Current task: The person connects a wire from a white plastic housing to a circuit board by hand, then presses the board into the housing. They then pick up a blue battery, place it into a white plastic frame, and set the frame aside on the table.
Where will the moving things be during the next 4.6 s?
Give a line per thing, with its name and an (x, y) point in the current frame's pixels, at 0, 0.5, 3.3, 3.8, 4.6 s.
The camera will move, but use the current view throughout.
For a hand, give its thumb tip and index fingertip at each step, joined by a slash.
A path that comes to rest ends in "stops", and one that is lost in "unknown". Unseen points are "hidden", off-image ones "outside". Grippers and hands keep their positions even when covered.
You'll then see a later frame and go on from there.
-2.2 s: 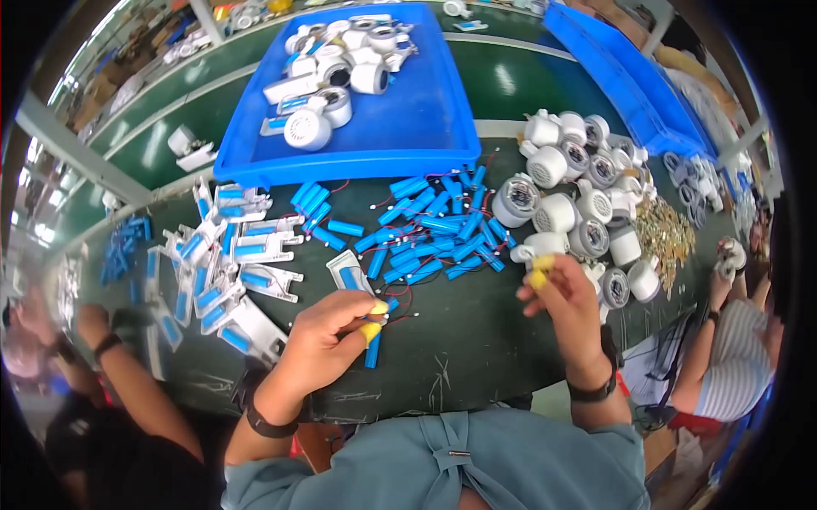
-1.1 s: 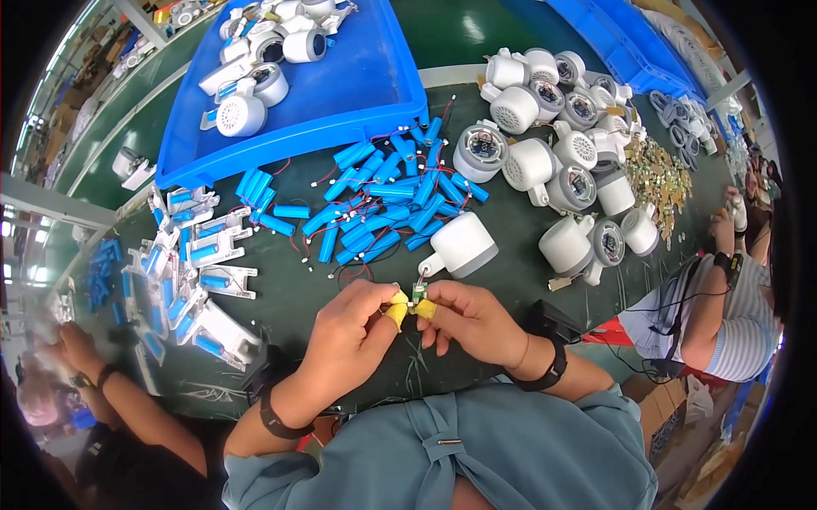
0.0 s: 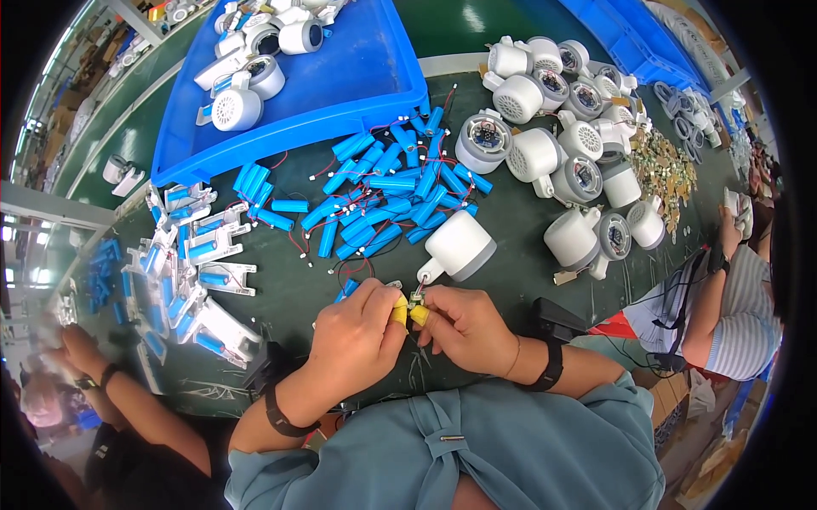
white plastic frame with blue battery: hidden hidden hidden (246, 342) (284, 262)
left hand: (392, 317)/(396, 300) (387, 313)/(396, 302) (85, 312)/(92, 313) (246, 294)/(255, 270) (272, 286)/(277, 272)
right hand: (426, 313)/(418, 318) (426, 312)/(419, 318) (412, 343)/(411, 334) (415, 335)/(414, 324) (579, 268)/(564, 261)

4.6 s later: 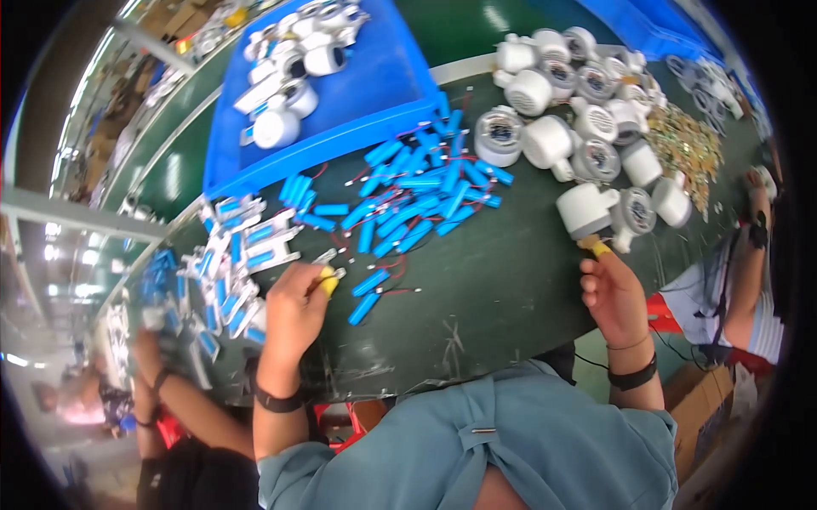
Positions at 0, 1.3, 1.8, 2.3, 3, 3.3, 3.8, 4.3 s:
white round housing with wired circuit board: (634, 212) (528, 241) (515, 252) (417, 256) (422, 260) stops
white plastic frame with blue battery: (325, 264) hidden (447, 337) (414, 340) (408, 340) (404, 343) (419, 341) (413, 346)
left hand: (315, 287)/(319, 274) (469, 330)/(477, 304) (431, 328)/(439, 314) (408, 324)/(412, 310) (414, 328)/(412, 310) (411, 324)/(413, 308) (418, 329)/(424, 312) (418, 330)/(417, 307)
right hand: (603, 251)/(588, 246) (498, 323)/(481, 306) (515, 289)/(496, 277) (442, 313)/(430, 314) (446, 322)/(436, 314) (447, 324)/(443, 314) (448, 321)/(442, 309) (445, 323)/(434, 312)

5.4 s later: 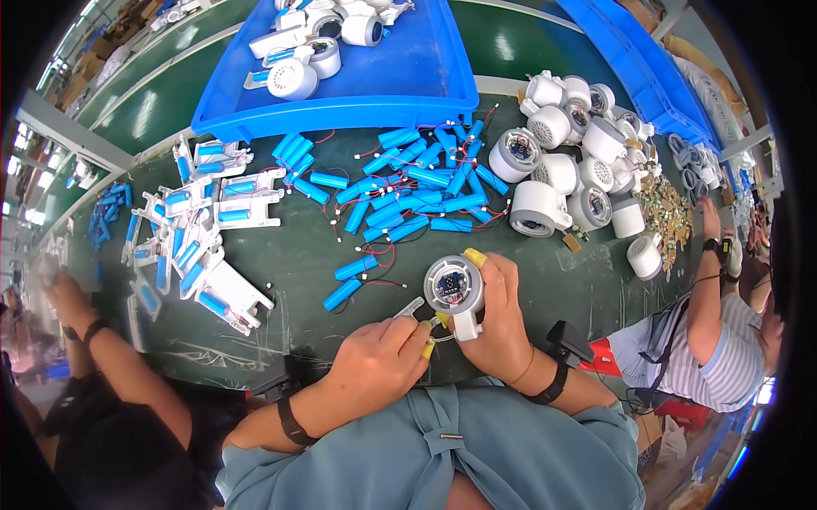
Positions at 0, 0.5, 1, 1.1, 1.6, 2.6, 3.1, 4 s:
white round housing with wired circuit board: (453, 287) (432, 304) (113, 213) stops
white plastic frame with blue battery: (415, 314) (417, 350) (111, 260) (120, 266) (119, 278) hidden hidden hidden
white plastic frame with blue battery: (245, 215) (245, 215) (245, 215) (245, 215) (260, 214) (349, 359) (423, 335) (411, 344)
left hand: (421, 357)/(428, 329) (403, 374)/(407, 350) (101, 246)/(104, 241) (106, 241)/(105, 234) (247, 208)/(252, 186) (349, 345)/(357, 336) (409, 325)/(422, 312) (406, 330)/(414, 319)
right hand: (456, 314)/(478, 255) (438, 339)/(455, 267) (450, 325)/(443, 281) (449, 322)/(440, 283) (449, 321)/(438, 286) (567, 263)/(577, 243) (567, 260)/(564, 252) (526, 292)/(526, 277)

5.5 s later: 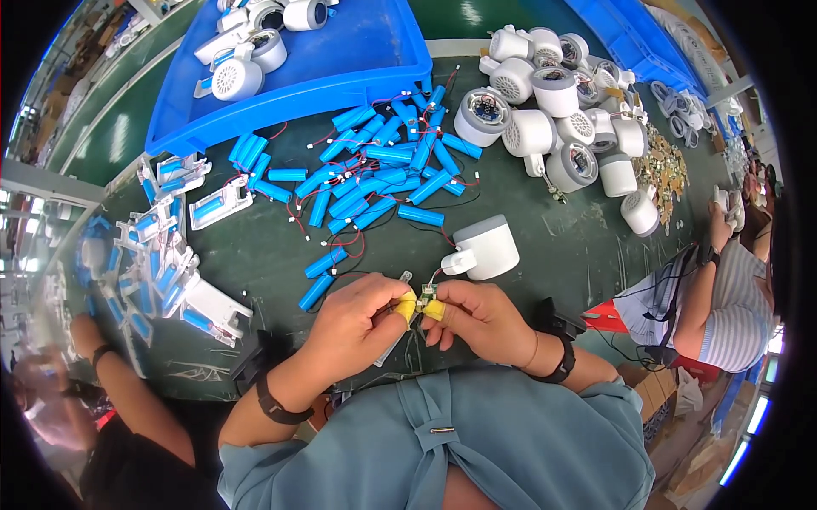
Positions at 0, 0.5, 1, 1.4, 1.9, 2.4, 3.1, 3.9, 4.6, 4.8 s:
white round housing with wired circuit board: (485, 247) (484, 248) (485, 247) (487, 247) (491, 245) (487, 245) (491, 277) (487, 281) (122, 247) (89, 259)
white plastic frame with blue battery: (393, 329) (399, 320) (400, 325) (413, 287) (417, 283) (410, 316) (411, 306) (404, 303) (105, 307) (110, 306)
left hand: (399, 312)/(407, 294) (396, 313)/(406, 293) (399, 313)/(407, 299) (402, 318)/(408, 299) (395, 321)/(411, 293) (383, 319)/(406, 288) (396, 320)/(408, 297) (392, 324)/(408, 299) (93, 287)/(92, 276) (90, 276)/(79, 263)
right hand: (435, 308)/(425, 317) (431, 310)/(422, 315) (430, 311)/(421, 315) (433, 310)/(422, 304) (437, 312)/(427, 305) (487, 265)/(501, 212) (483, 307)/(493, 246) (481, 313)/(493, 248) (476, 340)/(468, 287) (475, 335)/(466, 288)

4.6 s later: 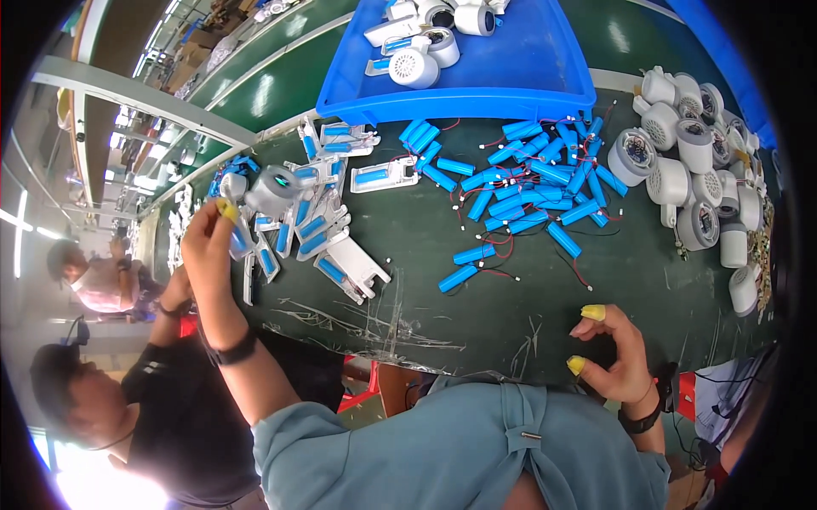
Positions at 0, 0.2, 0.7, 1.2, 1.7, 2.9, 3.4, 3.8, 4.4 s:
white round housing with wired circuit board: (273, 190) (229, 193) (236, 190) (236, 190) (236, 190) (236, 190) hidden hidden hidden
white round housing with wired circuit board: (697, 226) (697, 226) (697, 226) (697, 226) (697, 226) (593, 255) stops
white plastic frame with blue battery: (336, 275) (336, 275) (360, 265) (436, 254) (432, 254) (502, 305) (500, 303) (515, 283) (513, 289)
white plastic frame with blue battery: (357, 261) (357, 261) (371, 246) (405, 222) hidden (395, 229) stops
left hand: (231, 217)/(231, 207) (225, 207)/(216, 194) (349, 271)/(369, 241) (385, 213)/(395, 195) (429, 233)/(434, 217) (507, 306)/(519, 290) (508, 312)/(521, 296) (507, 314)/(519, 303) (513, 323)/(526, 302)
right hand: (575, 367)/(585, 314) (576, 362)/(584, 314) (578, 356)/(582, 316) (577, 352)/(581, 315) (580, 348)/(583, 316) (547, 309)/(530, 316) (540, 317)/(529, 323) (537, 324)/(530, 327) (537, 319)/(534, 310)

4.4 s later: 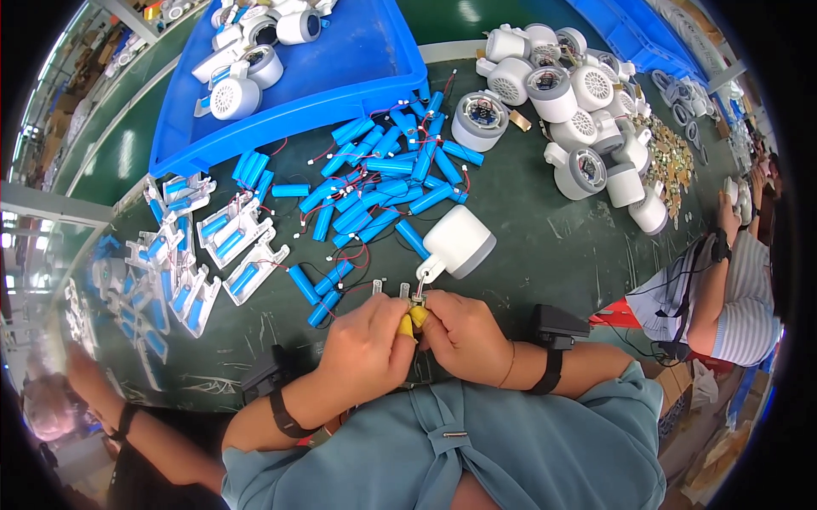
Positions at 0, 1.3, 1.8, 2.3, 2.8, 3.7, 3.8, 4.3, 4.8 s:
white round housing with wired circuit board: (460, 241) (482, 249) (491, 256) (485, 271) (496, 272) (483, 226) stops
white plastic frame with blue battery: (391, 293) (370, 338) (375, 339) (438, 316) (437, 319) (391, 317) stops
left hand: (400, 329)/(406, 305) (379, 310)/(385, 289) (385, 317)/(387, 295) (478, 368)/(484, 346) (468, 372)/(472, 350) (389, 307)/(400, 306) (391, 304)/(401, 305) stops
right hand: (426, 315)/(419, 307) (454, 290)/(485, 228) (455, 297)/(495, 238) (486, 324)/(489, 234) (484, 321)/(506, 231) (460, 273)/(490, 201) stops

